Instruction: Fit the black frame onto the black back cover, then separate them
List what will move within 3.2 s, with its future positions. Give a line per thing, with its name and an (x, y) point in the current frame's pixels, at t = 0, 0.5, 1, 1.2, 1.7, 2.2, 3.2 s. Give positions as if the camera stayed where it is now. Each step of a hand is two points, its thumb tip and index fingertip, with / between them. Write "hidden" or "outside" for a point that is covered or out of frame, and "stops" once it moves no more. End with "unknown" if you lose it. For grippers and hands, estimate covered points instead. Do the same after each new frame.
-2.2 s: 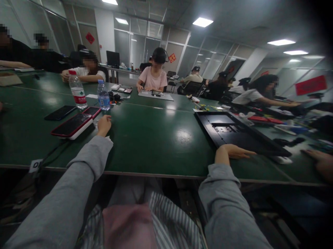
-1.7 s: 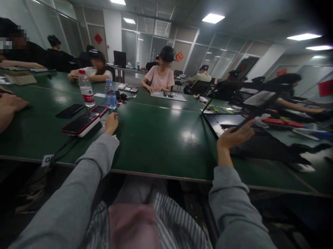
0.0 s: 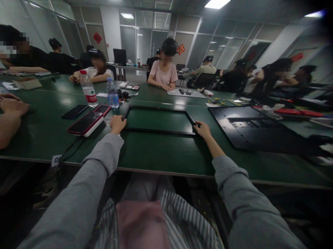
black rectangular frame: (159, 120) (161, 119) (165, 112) (165, 103) (162, 76) (161, 79) (161, 112)
black back cover: (252, 129) (252, 129) (252, 129) (252, 129) (220, 121) (194, 114) (161, 115)
left hand: (126, 119)/(124, 117) (141, 129)/(135, 126) (140, 122)/(135, 121) (139, 118)/(134, 118) (134, 109)/(129, 112) (133, 108)/(128, 110) (140, 128)/(134, 125)
right hand: (195, 126)/(194, 122) (195, 127)/(194, 121) (215, 115)/(215, 113) (254, 128)/(278, 127) unknown

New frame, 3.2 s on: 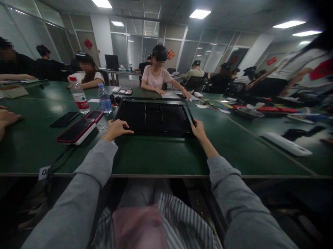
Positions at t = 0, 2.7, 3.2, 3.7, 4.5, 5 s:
black rectangular frame: (154, 116) hidden (232, 102) (181, 101) (152, 120) (151, 123)
black back cover: (154, 118) hidden (230, 122) stops
left hand: (133, 132)/(128, 130) (111, 122)/(110, 119) (113, 122)/(111, 119) (117, 118)/(113, 115) (117, 124)/(117, 122) (119, 124)/(118, 124)

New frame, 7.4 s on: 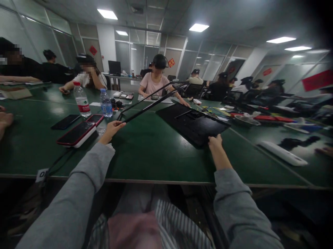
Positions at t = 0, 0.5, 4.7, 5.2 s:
black rectangular frame: (149, 103) (156, 104) (233, 132) (197, 121)
black back cover: (193, 124) (156, 126) (232, 133) (231, 133)
left hand: (129, 123)/(123, 124) (130, 125)/(124, 124) (108, 125)/(110, 122) (109, 125)/(112, 122)
right hand: (205, 130)/(212, 125) (189, 133)/(191, 127) (229, 135)/(242, 126) unknown

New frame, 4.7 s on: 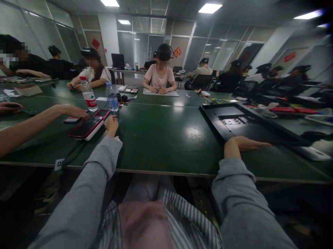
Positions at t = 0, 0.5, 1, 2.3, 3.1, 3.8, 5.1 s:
black rectangular frame: (245, 124) (205, 113) (173, 105) (156, 121) (158, 120) (158, 119) (160, 92)
left hand: (114, 120)/(116, 116) (116, 119)/(118, 116) (124, 116)/(122, 113) unknown

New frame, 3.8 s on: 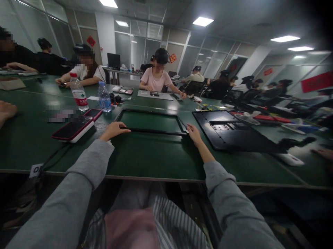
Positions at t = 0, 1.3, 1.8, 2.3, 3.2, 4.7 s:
black rectangular frame: (152, 122) (154, 95) (156, 91) (163, 96) (156, 119) (153, 121)
black back cover: (231, 131) (228, 128) (176, 120) (155, 121) (156, 120) (153, 122)
left hand: (130, 131)/(125, 129) (127, 118)/(121, 120) (128, 117)/(120, 118) (128, 119)/(122, 118) (134, 134)/(129, 131) (117, 121)/(117, 120)
right hand: (186, 126)/(185, 124) (230, 143)/(253, 147) (195, 129)/(199, 121) (189, 125)/(189, 122) stops

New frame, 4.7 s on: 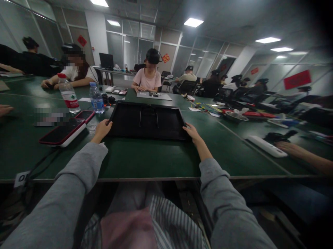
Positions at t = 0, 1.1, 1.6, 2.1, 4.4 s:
black rectangular frame: (148, 121) (206, 120) hidden hidden (146, 121)
black back cover: (148, 122) (206, 122) (214, 125) (226, 129) (226, 129)
left hand: (111, 122)/(111, 121) (101, 123)/(101, 118) (100, 124)/(101, 118) (101, 123)/(102, 118) (125, 131)/(121, 129)
right hand: (182, 126)/(182, 122) (213, 132)/(227, 131) unknown

